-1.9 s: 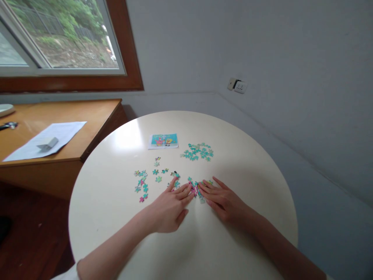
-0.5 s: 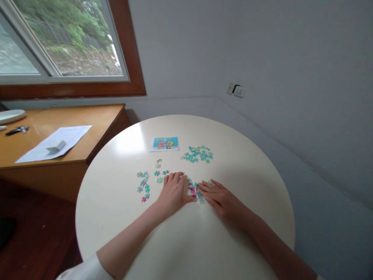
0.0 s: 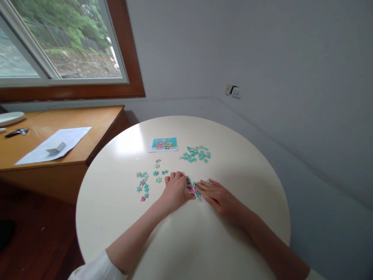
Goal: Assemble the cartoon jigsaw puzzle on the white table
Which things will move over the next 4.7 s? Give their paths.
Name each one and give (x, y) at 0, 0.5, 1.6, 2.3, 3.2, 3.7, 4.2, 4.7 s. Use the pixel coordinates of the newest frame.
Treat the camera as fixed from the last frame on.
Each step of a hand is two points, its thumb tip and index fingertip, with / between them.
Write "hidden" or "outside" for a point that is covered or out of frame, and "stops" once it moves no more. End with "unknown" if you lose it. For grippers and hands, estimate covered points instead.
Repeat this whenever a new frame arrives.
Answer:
left hand: (195, 198)/(189, 182) (194, 198)/(188, 179) (194, 196)/(189, 179) (193, 194)/(194, 186) (188, 205)/(194, 191) (190, 194)/(194, 196) (191, 201)/(195, 193) (197, 200)/(199, 189)

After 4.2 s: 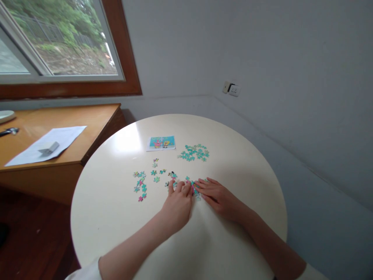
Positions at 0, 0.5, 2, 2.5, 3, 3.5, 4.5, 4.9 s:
left hand: (189, 200)/(194, 191) (196, 199)/(198, 188) (211, 210)/(207, 184) (205, 210)/(201, 185) (174, 189)/(168, 172) (162, 183)/(160, 167) (158, 173)/(155, 162) (157, 172)/(154, 162)
right hand: (203, 195)/(191, 189) (204, 191)/(193, 186) (214, 178)/(205, 176) (213, 178)/(205, 176) (209, 180)/(202, 176) (180, 197)/(178, 175) (168, 186)/(167, 170) (169, 185)/(167, 170)

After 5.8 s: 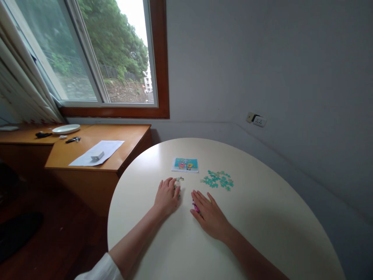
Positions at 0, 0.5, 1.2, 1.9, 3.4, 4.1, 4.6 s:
yellow and white patterned jigsaw piece: (181, 179) hidden hidden (178, 174) (195, 196) (195, 194) (195, 197)
left hand: (178, 185)/(177, 179) (180, 184)/(185, 184) (178, 185)/(181, 185) (180, 174)/(177, 175) (195, 196)/(192, 196) stops
right hand: (192, 210)/(189, 193) (201, 198)/(199, 183) (203, 198)/(201, 183) (203, 197)/(201, 183) (202, 199)/(198, 192) (200, 201)/(197, 197) (199, 203)/(196, 197)

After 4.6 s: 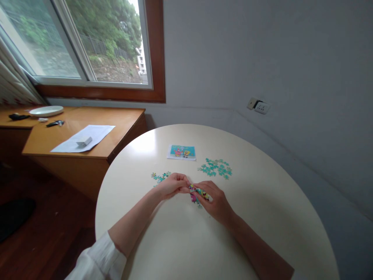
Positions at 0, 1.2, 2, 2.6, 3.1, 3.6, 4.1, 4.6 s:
pink jigsaw piece: (170, 193) (170, 193) (170, 193) (170, 193) (170, 192) (172, 190) (172, 189) (189, 190)
yellow and white patterned jigsaw piece: (191, 187) (192, 191) (185, 206) stops
left hand: (192, 186)/(188, 185) (193, 187)/(190, 187) (169, 162)/(168, 164) (169, 173)/(171, 174) (169, 196)/(172, 190) (170, 194)/(173, 188) (170, 193)/(172, 190) (191, 193)/(186, 191)
right hand: (196, 193)/(193, 187) (195, 195)/(193, 191) (188, 210)/(187, 205) (191, 199)/(190, 197) (192, 197)/(191, 196) (192, 197)/(192, 196) (192, 197)/(192, 195) (195, 194)/(192, 189)

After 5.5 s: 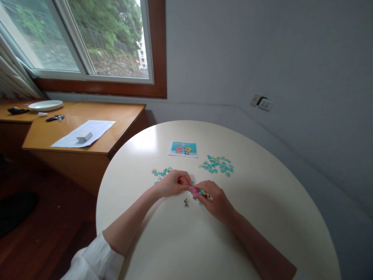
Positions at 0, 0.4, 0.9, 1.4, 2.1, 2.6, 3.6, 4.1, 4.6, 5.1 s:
pink jigsaw piece: (192, 189) (194, 188) (194, 188) (193, 189) (194, 198) (195, 199) (195, 200) (195, 200) (193, 202) (192, 199)
left hand: (193, 188)/(188, 187) (192, 190)/(191, 187) (191, 189)/(191, 187) (192, 190)/(189, 189) (193, 203)/(189, 200) (196, 204)/(189, 201) (193, 205)/(190, 202) (193, 205)/(190, 202) (186, 204)/(188, 203) (188, 203)/(187, 201)
right hand: (194, 194)/(192, 189) (196, 192)/(195, 187) (196, 193)/(194, 188) (198, 191)/(194, 185) (200, 188)/(196, 185) (200, 188)/(194, 186) (201, 188)/(194, 185) (201, 188)/(194, 186) (200, 188)/(194, 187) (195, 196)/(192, 194)

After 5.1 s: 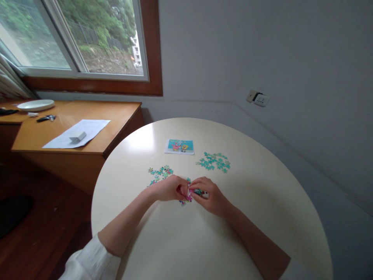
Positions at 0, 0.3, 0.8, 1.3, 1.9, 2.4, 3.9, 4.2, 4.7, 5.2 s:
pink jigsaw piece: (189, 196) (189, 196) (189, 195) (189, 195) (178, 177) (177, 173) stops
green and yellow jigsaw piece: (150, 170) (150, 170) (150, 170) (150, 170) (150, 170) hidden hidden (149, 169) (148, 171) (172, 177)
left hand: (185, 200)/(184, 198) (185, 200)/(184, 198) (187, 201)/(184, 198) (185, 199)/(185, 198) (173, 178)/(175, 178) (171, 168)/(173, 169) (149, 172)/(152, 165) (147, 172)/(151, 171) (146, 174)/(149, 171) (173, 179)/(173, 176)
right hand: (192, 193)/(189, 191) (191, 193)/(188, 192) (193, 189)/(189, 189) (193, 189)/(189, 190) (193, 188)/(189, 189) stops

